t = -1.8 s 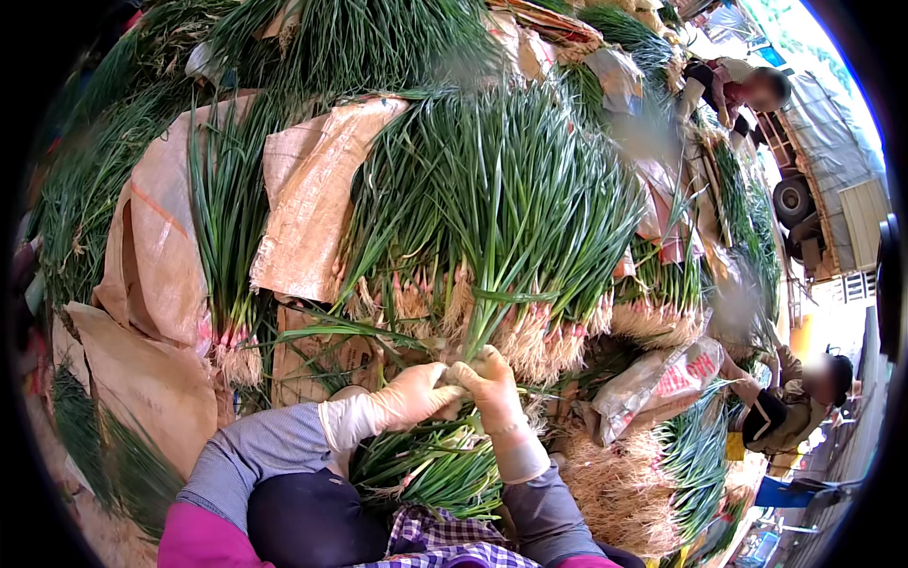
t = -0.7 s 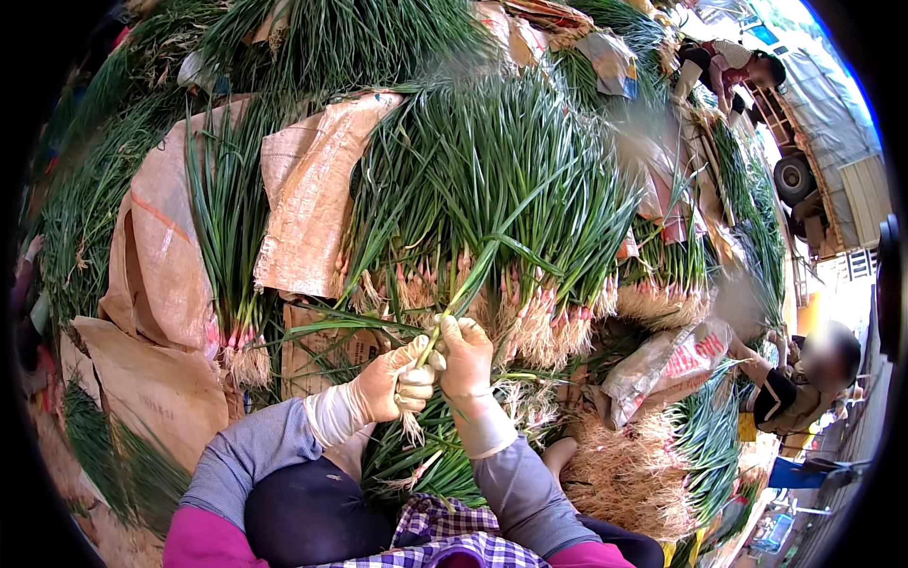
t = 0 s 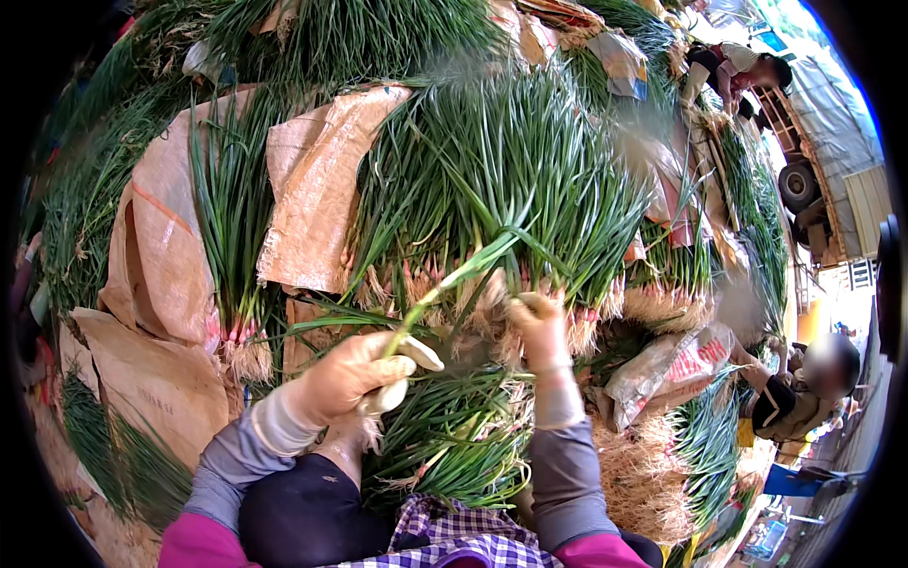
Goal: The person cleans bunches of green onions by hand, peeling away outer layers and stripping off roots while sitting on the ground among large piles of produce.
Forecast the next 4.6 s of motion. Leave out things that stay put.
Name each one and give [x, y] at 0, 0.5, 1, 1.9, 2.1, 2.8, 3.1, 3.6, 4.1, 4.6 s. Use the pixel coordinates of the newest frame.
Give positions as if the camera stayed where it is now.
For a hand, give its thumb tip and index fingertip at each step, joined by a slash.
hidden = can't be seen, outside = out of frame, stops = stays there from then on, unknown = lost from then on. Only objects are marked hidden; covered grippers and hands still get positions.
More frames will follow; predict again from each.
bunch of green onions: [482, 258] [489, 270] [457, 255] [421, 270] [427, 276] [522, 331] [644, 404] [661, 532] [690, 538] [632, 338]
left hand: [411, 363]/[431, 366] [454, 386]/[447, 382] [388, 328]/[403, 331] [447, 379]/[448, 376] [448, 379]/[454, 372] [529, 483]/[538, 486] [573, 552]/[575, 541] outside outside [581, 441]/[592, 424]
right hand: [509, 298]/[512, 299] [455, 357]/[459, 361] [474, 275]/[479, 278] [463, 365]/[461, 350] [454, 326]/[463, 312] [455, 389]/[473, 317] [553, 459]/[528, 444] [570, 519]/[583, 482] [610, 516]/[594, 506] [556, 512]/[561, 485]

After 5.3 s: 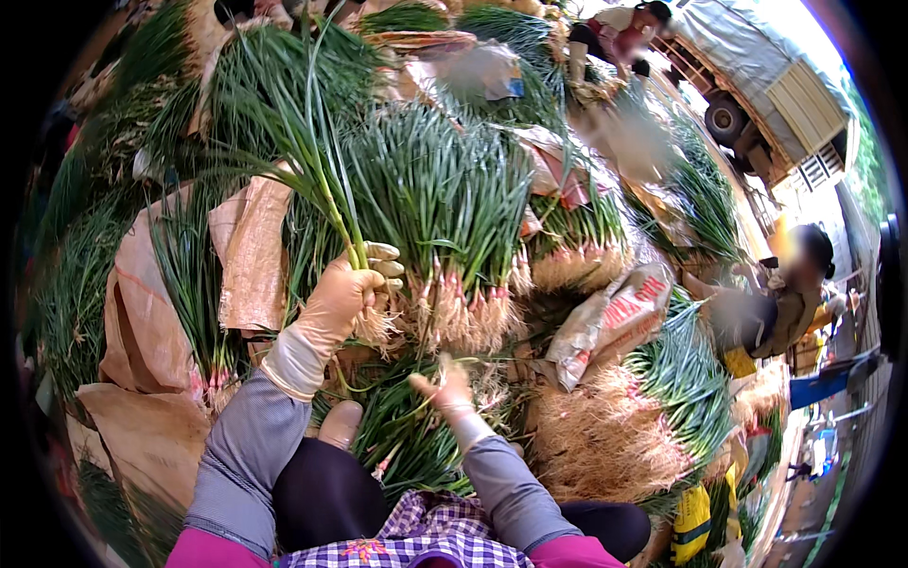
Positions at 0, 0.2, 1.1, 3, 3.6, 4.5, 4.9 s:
bunch of green onions: [324, 177] [323, 202] [345, 243] [338, 263] [355, 260] [378, 281] [428, 300]
handful of unpeeled green onions: hidden [434, 198] [439, 176] [437, 265] hidden hidden hidden
single green onion: hidden hidden hidden hidden [460, 231] [459, 276] [494, 285]
left hand: [377, 280]/[392, 252] [370, 277]/[385, 254] [382, 319]/[394, 307] [384, 336]/[396, 335] [396, 338]/[405, 338] [416, 369]/[411, 366] [446, 394]/[443, 390]
right hand: [416, 377]/[445, 358] [407, 471]/[392, 455] [496, 242]/[512, 204] [467, 368]/[461, 375] [457, 273]/[461, 273] [444, 393]/[446, 382] [480, 354]/[476, 344]

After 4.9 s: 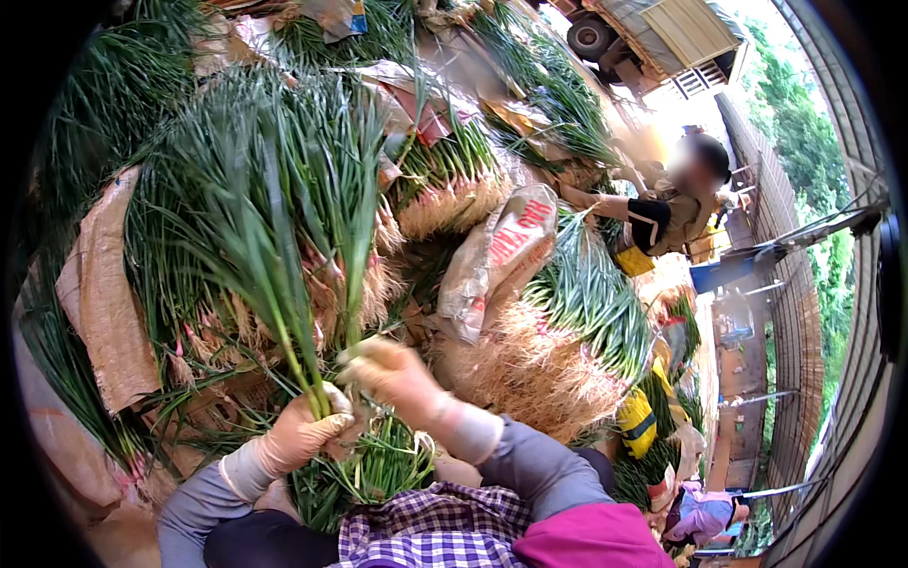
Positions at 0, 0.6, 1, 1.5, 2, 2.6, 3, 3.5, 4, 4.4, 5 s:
bunch of green onions: [284, 312] [204, 303] [236, 312] [240, 319] [207, 324] [200, 313] [200, 306] [176, 311] [213, 306] [221, 310] [243, 320]
single green onion: hidden hidden hidden hidden hidden hidden hidden hidden [292, 211] [315, 237] [295, 282]
left hand: [345, 416]/[340, 411] [276, 375]/[280, 365] [307, 381]/[309, 383] [311, 402]/[303, 400] [252, 402]/[251, 396] [249, 380]/[261, 366] [255, 381]/[265, 367] [240, 385]/[248, 370] [274, 390]/[280, 378] [288, 392]/[294, 380] [310, 410]/[312, 408]
right hand: [364, 360]/[356, 345] [633, 337]/[642, 338] [350, 309]/[357, 309] [381, 346]/[389, 353] [329, 342]/[325, 351] [339, 270]/[337, 272] [338, 286]/[327, 296] [307, 336]/[315, 339] [310, 271]/[317, 265] [320, 303]/[316, 308] [301, 355]/[298, 356]

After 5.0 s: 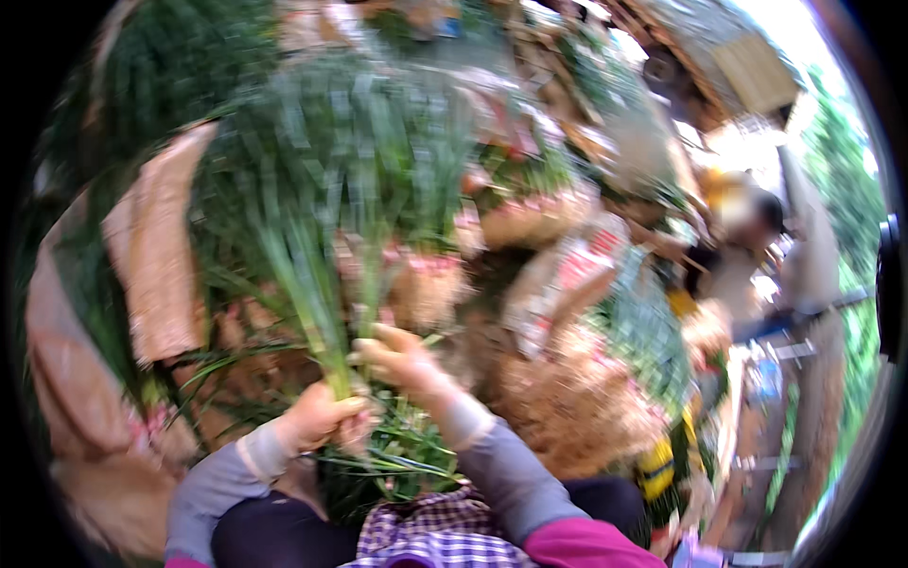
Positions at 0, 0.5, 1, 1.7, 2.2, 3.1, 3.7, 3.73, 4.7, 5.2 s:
bunch of green onions: [312, 298] [313, 279] [296, 277] [308, 287] [319, 296] [264, 265] [302, 279] [301, 280] [298, 284] [299, 289]
single green onion: [373, 270] [692, 342] hidden hidden hidden hidden hidden hidden hidden hidden
single green onion: hidden hidden [432, 194] [397, 250] [390, 269] hidden hidden hidden hidden hidden
single green onion: hidden hidden hidden hidden hidden [370, 182] [392, 255] [391, 256] [363, 261] hidden
single green onion: hidden hidden hidden hidden hidden hidden hidden hidden [451, 206] [441, 251]
left hand: [367, 399]/[369, 397] [355, 378]/[357, 365] [351, 378]/[357, 369] [368, 380]/[366, 374] [366, 400]/[360, 396] [326, 357]/[337, 329] [373, 376]/[377, 375] [374, 377]/[377, 374] [346, 372]/[359, 349] [355, 382]/[359, 371]
right hand: [368, 343]/[362, 343] [688, 382]/[699, 377] [430, 239]/[437, 236] [363, 342]/[356, 335] [369, 352]/[376, 353] [389, 220]/[400, 205] [374, 334]/[362, 332] [372, 333]/[362, 334] [460, 252]/[460, 243] [439, 309]/[427, 306]

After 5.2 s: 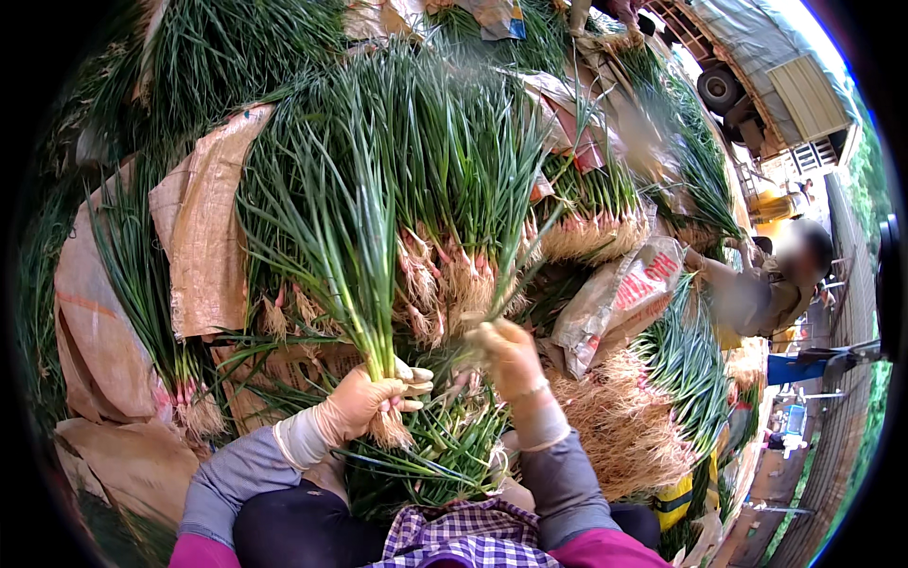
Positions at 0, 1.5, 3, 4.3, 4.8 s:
bunch of green onions: [357, 284] [378, 272] [329, 263] [330, 278] [358, 276]
single green onion: [508, 263] [488, 255] hidden hidden hidden
left hand: [404, 385]/[410, 374] [421, 393]/[421, 381] [387, 367]/[381, 354] [378, 407]/[375, 389] [395, 391]/[398, 370]
right hand: [499, 321]/[486, 316] [439, 343]/[439, 338] [487, 282]/[492, 278] [456, 335]/[458, 340] [520, 230]/[521, 236]

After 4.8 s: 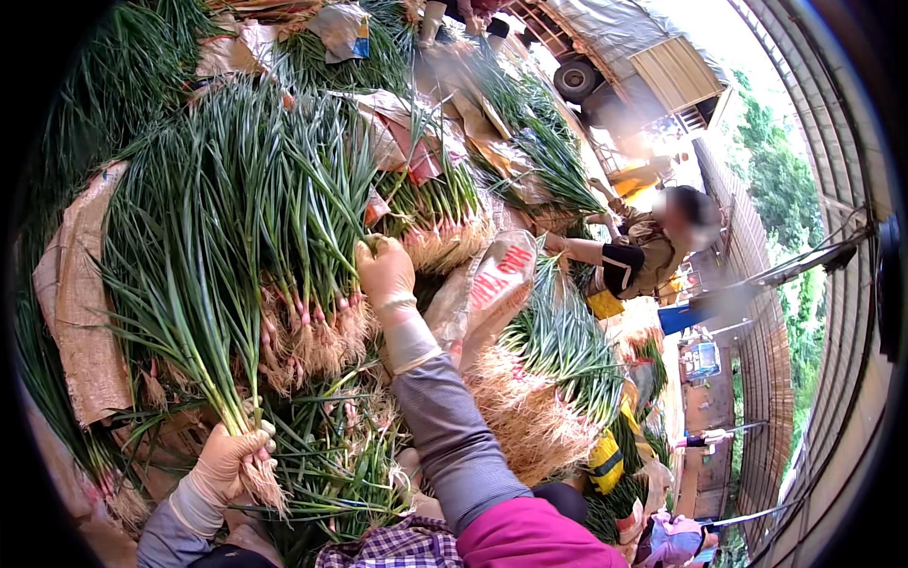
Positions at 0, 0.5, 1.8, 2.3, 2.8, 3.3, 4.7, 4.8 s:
bunch of green onions: [206, 334] [195, 342] [197, 358] [96, 370] [190, 350] [193, 355] [204, 347] [194, 347]
left hand: [267, 439]/[265, 418] [266, 438]/[264, 423] [252, 443]/[255, 430] [153, 494]/[155, 478] [261, 443]/[267, 429] [268, 449]/[268, 437] [270, 452]/[267, 442] [259, 464]/[258, 452]
right hand: [352, 254]/[355, 260] [370, 332]/[375, 312] [313, 407]/[310, 395] [314, 359]/[318, 355] [273, 392]/[270, 385] [290, 381]/[291, 390] [319, 324]/[317, 335] [352, 321]/[351, 330]

